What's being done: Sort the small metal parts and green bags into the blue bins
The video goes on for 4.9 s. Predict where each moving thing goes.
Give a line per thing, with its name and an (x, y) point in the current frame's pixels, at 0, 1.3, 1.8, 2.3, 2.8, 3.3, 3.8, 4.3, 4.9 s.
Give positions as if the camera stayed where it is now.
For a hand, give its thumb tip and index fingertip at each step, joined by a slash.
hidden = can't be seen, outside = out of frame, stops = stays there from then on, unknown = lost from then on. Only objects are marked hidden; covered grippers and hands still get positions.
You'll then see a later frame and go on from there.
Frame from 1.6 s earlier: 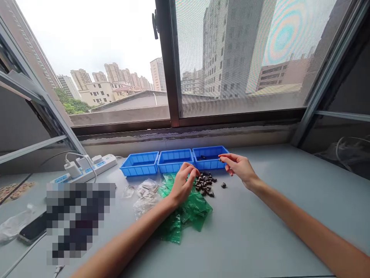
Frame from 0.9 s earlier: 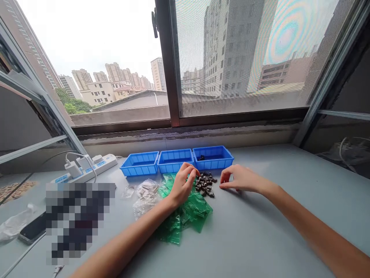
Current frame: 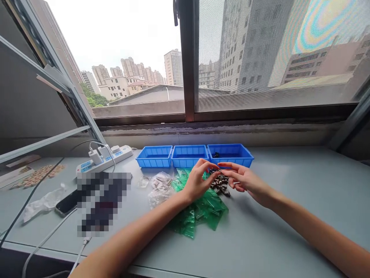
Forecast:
small dark metal part: (220, 170) (222, 170) (233, 161) (233, 162) (235, 161) hidden hidden hidden hidden
left hand: (219, 172)/(219, 171) (220, 170)/(221, 172) (222, 177)/(224, 177) (223, 183)/(218, 182) (223, 179)/(220, 179) (220, 172)/(222, 173) (222, 180)/(220, 180) (222, 176)/(218, 179) (221, 176)/(219, 179)
right hand: (219, 171)/(215, 166) (223, 167)/(220, 169) (233, 160)/(231, 160) (231, 159)/(230, 160) (233, 159)/(232, 158) (231, 160)/(230, 159) (223, 174)/(222, 172) (222, 195)/(215, 178) (223, 186)/(219, 182)

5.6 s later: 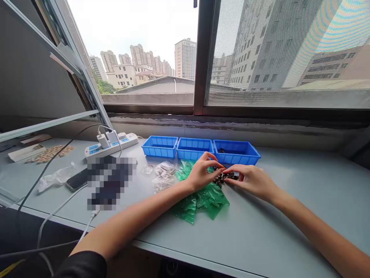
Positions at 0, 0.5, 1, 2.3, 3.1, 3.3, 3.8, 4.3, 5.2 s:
small dark metal part: hidden hidden (225, 176) (224, 165) (223, 163) (223, 162) (225, 167) (222, 163) (243, 152)
left hand: (224, 170)/(224, 171) (225, 170)/(224, 171) (224, 170)/(224, 171) (224, 164)/(224, 167) (222, 163)/(223, 163) (222, 163)/(221, 163) (225, 166)/(221, 166) (222, 162)/(219, 164) (220, 160)/(219, 164)
right hand: (225, 178)/(223, 177) (225, 178)/(224, 177) (226, 177)/(226, 178) (226, 166)/(224, 166) (225, 164)/(223, 165) (225, 163)/(222, 164) (222, 167)/(220, 169) (224, 166)/(221, 167) (243, 152)/(241, 151)

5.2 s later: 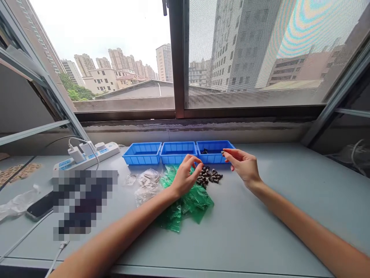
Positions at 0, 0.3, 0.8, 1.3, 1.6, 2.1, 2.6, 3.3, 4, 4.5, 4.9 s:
small dark metal part: hidden hidden hidden hidden hidden hidden (206, 180) (208, 167) stops
left hand: (202, 164)/(202, 168) (202, 164)/(202, 168) (201, 164)/(203, 168) (201, 165)/(203, 168) (200, 165)/(203, 169) (201, 165)/(203, 169) (200, 165)/(203, 169) (207, 170)/(205, 170) (207, 169)/(207, 166) (204, 166)/(205, 166) (205, 166)/(205, 167)
right hand: (223, 153)/(221, 152) (223, 154)/(223, 152) (222, 153)/(222, 153) (205, 181)/(200, 179) (203, 187)/(198, 186) (206, 183)/(203, 185) (208, 180)/(206, 183) (208, 167)/(207, 159) (207, 165)/(203, 164) (205, 173)/(202, 175) (206, 168)/(204, 171)

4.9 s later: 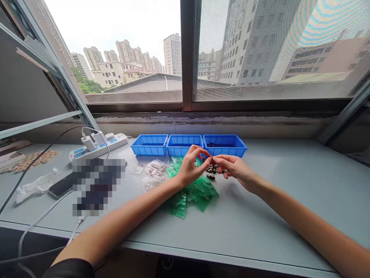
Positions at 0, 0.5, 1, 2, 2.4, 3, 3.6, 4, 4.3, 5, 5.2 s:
small dark metal part: (212, 158) (222, 152) (231, 146) hidden hidden hidden hidden hidden hidden hidden hidden
small dark metal part: hidden hidden hidden hidden hidden hidden hidden (221, 165) (222, 165) (216, 160) (214, 161)
left hand: (211, 158)/(210, 158) (209, 157)/(215, 153) (215, 167)/(211, 169) (211, 157)/(211, 168) (208, 157)/(210, 168) (208, 157)/(208, 168) (208, 158)/(210, 169) (208, 159)/(211, 169) (209, 159)/(211, 169) (216, 163)/(214, 165) (216, 164)/(214, 166)
right hand: (211, 159)/(209, 163) (221, 149)/(220, 151) (230, 144)/(230, 145) (228, 152)/(224, 150) (223, 169)/(224, 164) (221, 170)/(218, 166) (222, 168)/(222, 163) (221, 167)/(220, 165) (222, 165)/(222, 165) (212, 164)/(210, 161) (211, 165)/(210, 162)

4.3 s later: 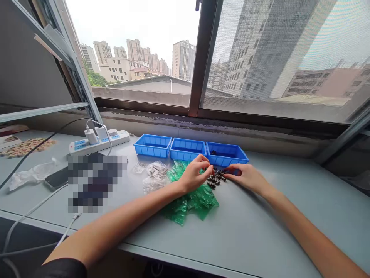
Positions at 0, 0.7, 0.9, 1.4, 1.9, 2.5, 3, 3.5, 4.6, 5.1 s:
small dark metal part: (223, 173) (220, 168) (218, 169) (216, 164) (216, 165) (224, 160) (237, 153) hidden hidden hidden
left hand: (212, 166)/(214, 176) (220, 171)/(217, 173) (220, 172)/(217, 173) (219, 169)/(216, 165) (216, 166)/(216, 167) (214, 165)/(211, 160) (210, 162)/(208, 156) (208, 163)/(208, 156) (207, 163)/(211, 161) (208, 164)/(211, 163)
right hand: (223, 173)/(223, 174) (217, 171)/(214, 168) (216, 173)/(214, 169) (218, 166)/(215, 165) (216, 169)/(212, 164) (225, 158)/(217, 158) (237, 151)/(234, 152) (241, 150)/(239, 151) (221, 184)/(218, 176) (223, 178)/(219, 175)

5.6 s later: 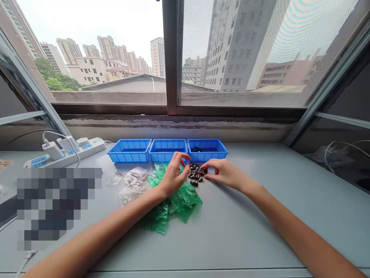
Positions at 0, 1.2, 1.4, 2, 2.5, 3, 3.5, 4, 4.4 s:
small dark metal part: (204, 171) (205, 163) (198, 167) (197, 165) (197, 166) (211, 154) hidden hidden hidden
left hand: (187, 165)/(191, 163) (193, 164)/(195, 167) (197, 167)/(195, 172) (197, 169)/(198, 167) (198, 170)/(196, 167) (192, 168)/(194, 168) stops
right hand: (206, 176)/(201, 172) (206, 166)/(203, 161) (200, 172)/(197, 162) (199, 168)/(195, 167) (197, 168)/(195, 168) (209, 152)/(208, 155) (211, 152)/(211, 154) (207, 164)/(204, 163) (210, 169)/(203, 168)

